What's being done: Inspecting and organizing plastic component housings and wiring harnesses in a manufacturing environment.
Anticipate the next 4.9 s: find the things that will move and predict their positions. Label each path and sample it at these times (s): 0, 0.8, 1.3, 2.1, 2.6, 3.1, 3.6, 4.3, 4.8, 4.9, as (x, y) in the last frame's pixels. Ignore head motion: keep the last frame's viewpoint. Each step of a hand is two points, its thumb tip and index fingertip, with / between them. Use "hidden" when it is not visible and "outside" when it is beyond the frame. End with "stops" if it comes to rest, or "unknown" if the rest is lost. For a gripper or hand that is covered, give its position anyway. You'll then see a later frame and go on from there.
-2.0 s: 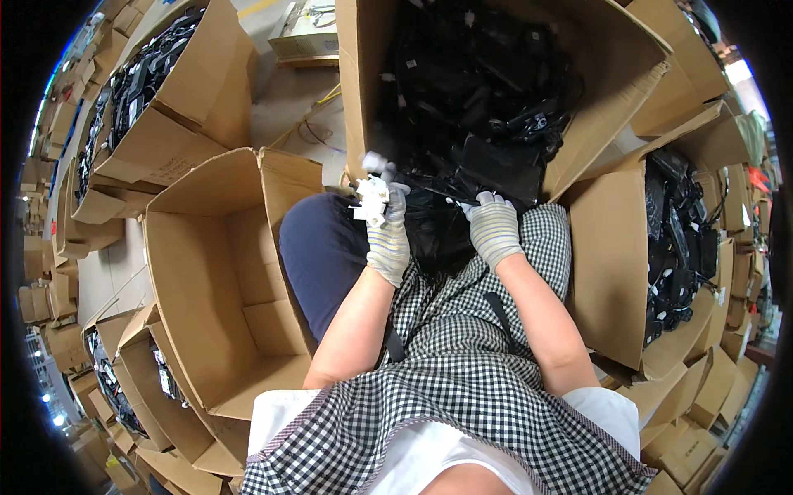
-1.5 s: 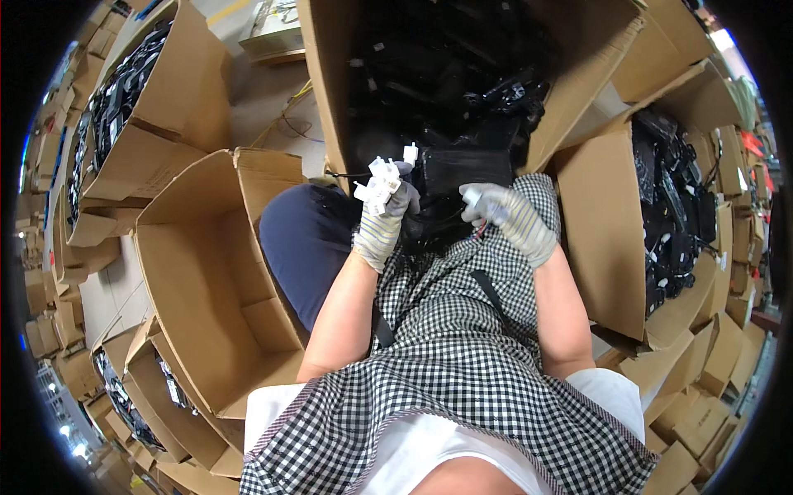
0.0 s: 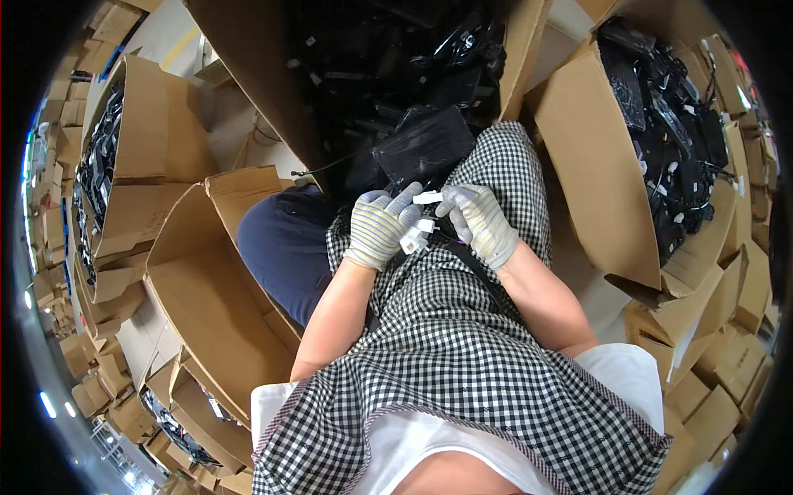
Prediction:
white test plug with multicolored wires: (432, 197) (443, 235) (419, 250) (411, 263) (400, 254) (390, 246) (395, 219) (403, 176) (397, 144) (395, 157)
bunch of black display units with white connectors: (403, 173) (395, 160) (255, 110) hidden hidden hidden hidden hidden hidden hidden
left hand: (417, 220)/(413, 214) (352, 110)/(348, 99) unknown
right hand: (449, 189)/(447, 212) (460, 225)/(449, 250) (431, 243)/(429, 261) (403, 264)/(413, 265) (400, 266)/(405, 268) (386, 255)/(391, 252) (388, 251)/(391, 248) (400, 173)/(395, 178) (407, 145)/(393, 148) (404, 158)/(390, 162)

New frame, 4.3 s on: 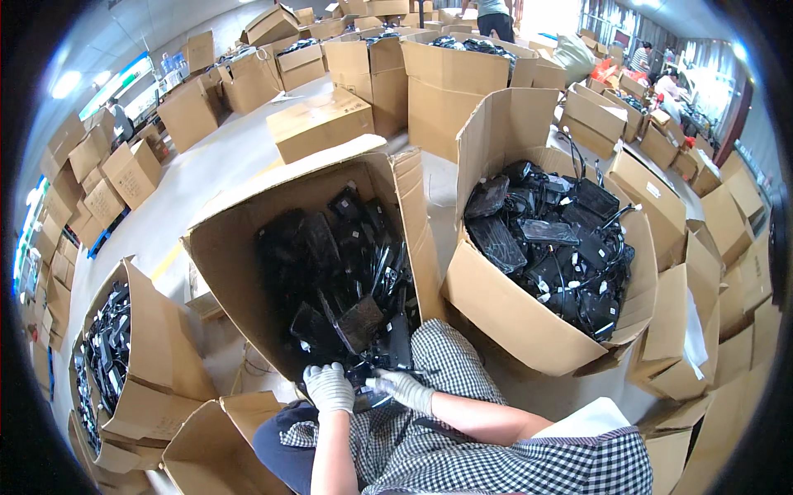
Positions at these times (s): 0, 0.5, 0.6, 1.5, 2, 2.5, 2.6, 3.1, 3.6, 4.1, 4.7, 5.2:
white test plug with multicolored wires: (374, 382) (360, 361) (361, 370) (385, 370) (377, 399) (386, 386) (375, 396) (386, 416) (391, 439) (393, 446) (385, 431) (392, 444)
black display unit with cable: hidden hidden hidden hidden hidden (354, 405) (356, 404) (364, 397) (374, 369) (321, 347) (237, 457) (245, 450)
left hand: (340, 378)/(337, 375) (368, 402)/(360, 386) (367, 406)/(358, 384) (374, 425)/(368, 416) (357, 410)/(358, 404) (355, 408)/(352, 399) (367, 408)/(362, 398) (384, 420)/(382, 408) (390, 379)/(390, 373) (324, 360)/(325, 355) (228, 450)/(231, 437) (367, 416)/(367, 414)
right hand: (370, 381)/(369, 385) (368, 360)/(359, 364) (368, 370)/(359, 375) (384, 369)/(383, 367) (379, 402)/(374, 404) (389, 389)/(391, 400) (379, 397)/(385, 408) (388, 413)/(399, 427) (393, 441)/(403, 450) (396, 449)/(406, 453) (388, 429)/(391, 421) (394, 444)/(406, 443)

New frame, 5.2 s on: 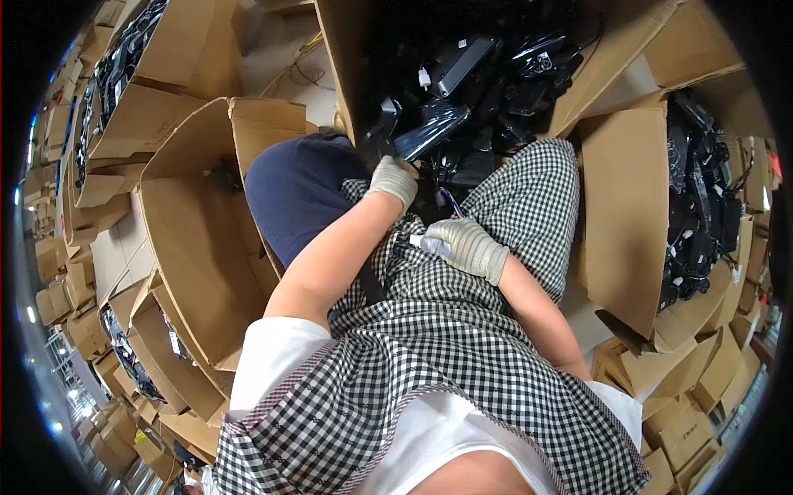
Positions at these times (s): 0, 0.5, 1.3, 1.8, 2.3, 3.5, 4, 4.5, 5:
white test plug with multicolored wires: (419, 240) (492, 175) (428, 196) (352, 313) (369, 231) hidden (468, 164) (458, 192) (451, 218)
black display unit with cable: (382, 139) (378, 145) (388, 156) (393, 128) (189, 195) hidden hidden hidden hidden
black display unit with cable: hidden hidden hidden hidden hidden (467, 61) (463, 66) (468, 108) (469, 109)
left hand: (405, 185)/(405, 182) (355, 108)/(360, 90) (414, 201)/(421, 174) (349, 141)/(366, 129) (200, 206)/(202, 192) (427, 73)/(422, 70) (443, 178)/(444, 158) (442, 206)/(445, 190) (440, 162)/(452, 150)
right hand: (424, 243)/(433, 247) (500, 182)/(478, 194) (442, 201)/(432, 218) (366, 329)/(377, 318) (377, 244)/(375, 240) (426, 212)/(429, 214) (477, 167)/(465, 187) (470, 197)/(475, 193) (457, 224)/(457, 227)

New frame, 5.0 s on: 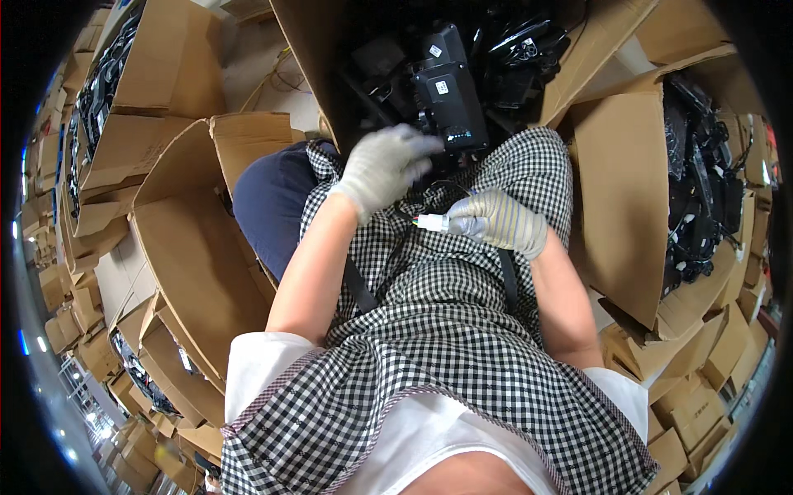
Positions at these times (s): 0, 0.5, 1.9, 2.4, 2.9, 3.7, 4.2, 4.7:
white test plug with multicolored wires: (441, 223) (425, 258) (435, 210) (499, 142) (491, 177) (528, 80) (448, 50) (447, 106)
black display unit with cable: (451, 106) (383, 77) hidden hidden hidden hidden hidden hidden
black display unit with cable: hidden hidden (415, 151) (408, 158) (403, 163) (380, 162) (397, 144) (399, 164)
black display unit with white label and cable: (442, 46) (442, 46) (442, 46) (442, 46) (442, 46) (442, 46) (450, 74) (445, 106)
left hand: (425, 164)/(437, 151) (361, 109)/(368, 100) (417, 57)/(415, 52) (494, 154)/(483, 117) (483, 168)/(490, 146) (351, 123)/(357, 111) (341, 88)/(367, 96) (347, 100)/(373, 108)
right hand: (447, 229)/(449, 230) (435, 260)/(441, 265) (443, 216)/(442, 223) (512, 150)/(498, 170) (511, 175)/(495, 204) (535, 89)/(519, 92) (448, 58)/(454, 58) (439, 125)/(439, 113)

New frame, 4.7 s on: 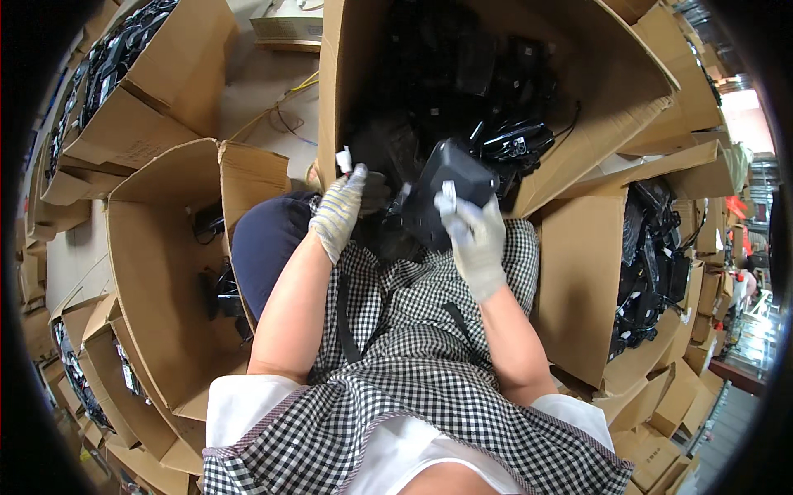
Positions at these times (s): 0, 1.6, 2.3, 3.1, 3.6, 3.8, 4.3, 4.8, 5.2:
white test plug with multicolored wires: (449, 192) (425, 215) (509, 140) (486, 143) (512, 130) (493, 146) (480, 150) (525, 128) (537, 159)
black display unit with white label and cable: (449, 192) (412, 243) (423, 209) (431, 214) (436, 217) (426, 215) (418, 205) (419, 208) (430, 220)
film-wrapped black display unit with cable: hidden hidden (526, 140) (526, 136) (526, 136) (526, 136) (515, 140) (502, 136) (489, 142)
left hand: (358, 163)/(376, 175) (414, 218)/(406, 217) (381, 169)/(386, 177) unknown
right hand: (439, 207)/(440, 196) (434, 218)/(425, 224) (507, 134)/(501, 149) (487, 139)/(478, 144) (509, 126)/(507, 131) (494, 142)/(491, 145) (482, 143)/(484, 159) (520, 128)/(514, 129) (539, 169)/(525, 154)

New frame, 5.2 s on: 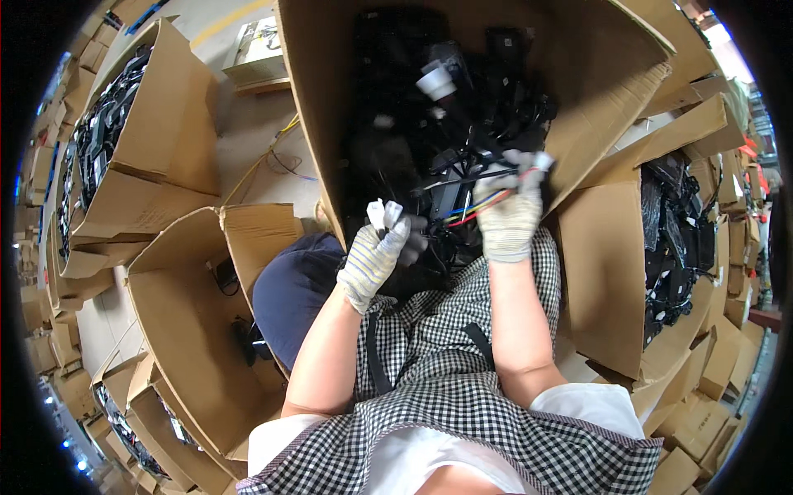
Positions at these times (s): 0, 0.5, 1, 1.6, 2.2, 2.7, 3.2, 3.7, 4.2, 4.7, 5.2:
white test plug with multicolored wires: (540, 163) (445, 182) (472, 200) (466, 197) (476, 197) (457, 217) (440, 235) (436, 267) (479, 232) (468, 245) (464, 285)
black display unit with cable: (415, 270) (396, 275) (403, 283) (410, 278) (412, 289) (417, 294) (422, 289) (427, 290) (436, 289) hidden hidden
black display unit with white label and cable: (440, 254) (418, 266) (424, 270) (426, 267) (427, 273) (431, 277) hidden hidden hidden hidden hidden
film-wrapped black display unit with cable: (483, 167) (443, 182) (437, 190) (427, 193) (437, 208) (446, 232) (459, 213) (457, 208) (465, 213) (454, 206) (455, 198)
left hand: (407, 219)/(418, 222) (341, 189)/(353, 186) (382, 202)/(396, 196) (390, 205)/(401, 207) (380, 209)/(392, 183) (413, 219)/(412, 198) (425, 235)/(432, 229) (431, 255)/(435, 240) (443, 263)/(446, 242) (436, 263)/(448, 234) (427, 287)/(453, 267)
right hand: (545, 174)/(527, 161) (455, 187)/(444, 186) (473, 206)/(459, 202) (470, 205)/(456, 204) (480, 203)/(468, 202) (465, 214)/(453, 215) (451, 241)/(449, 234) (445, 270)/(444, 267) (492, 240)/(488, 234) (484, 245)/(473, 262) (476, 285)/(465, 305)

